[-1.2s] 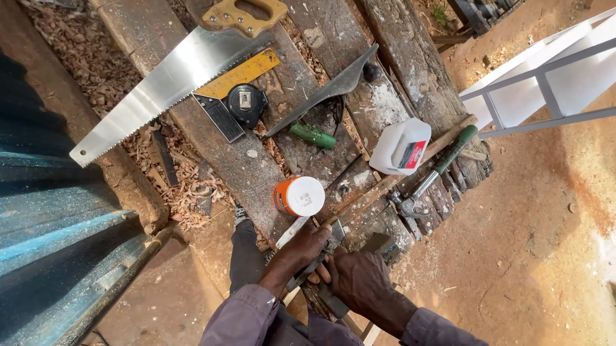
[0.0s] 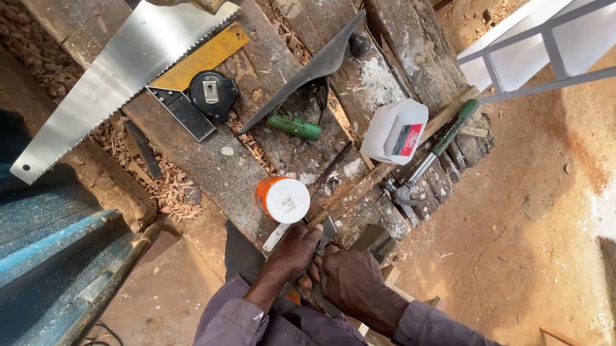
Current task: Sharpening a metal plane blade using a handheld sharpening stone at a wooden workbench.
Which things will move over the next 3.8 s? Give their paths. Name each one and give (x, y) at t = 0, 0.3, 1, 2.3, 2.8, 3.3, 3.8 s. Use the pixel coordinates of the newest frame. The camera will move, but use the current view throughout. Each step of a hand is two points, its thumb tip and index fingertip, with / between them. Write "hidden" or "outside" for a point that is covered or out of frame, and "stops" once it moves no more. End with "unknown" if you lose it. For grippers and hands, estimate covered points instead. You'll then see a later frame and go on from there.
metal plane blade with chip breaker: (319, 246) (320, 245) (303, 244) outside outside outside outside
silver plane lever cap: hidden hidden (366, 255) outside outside outside outside
left hand: (322, 225)/(312, 247) (322, 225)/(310, 247) (313, 213)/(325, 255) outside/(379, 337) (359, 345)/(363, 307) outside/(385, 338) outside
right hand: (315, 258)/(332, 277) (319, 258)/(331, 277) (361, 254)/(379, 283) outside outside outside outside

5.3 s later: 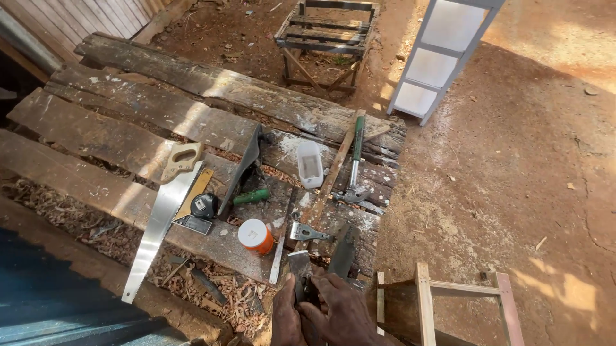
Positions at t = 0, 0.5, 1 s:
metal plane blade with chip breaker: (302, 277) (340, 289) (367, 312)
left hand: (287, 290)/(289, 277) (334, 276)/(336, 268) (344, 289)/(344, 278)
right hand: (300, 306)/(312, 274) (330, 291)/(334, 304) (372, 299)/(372, 319)

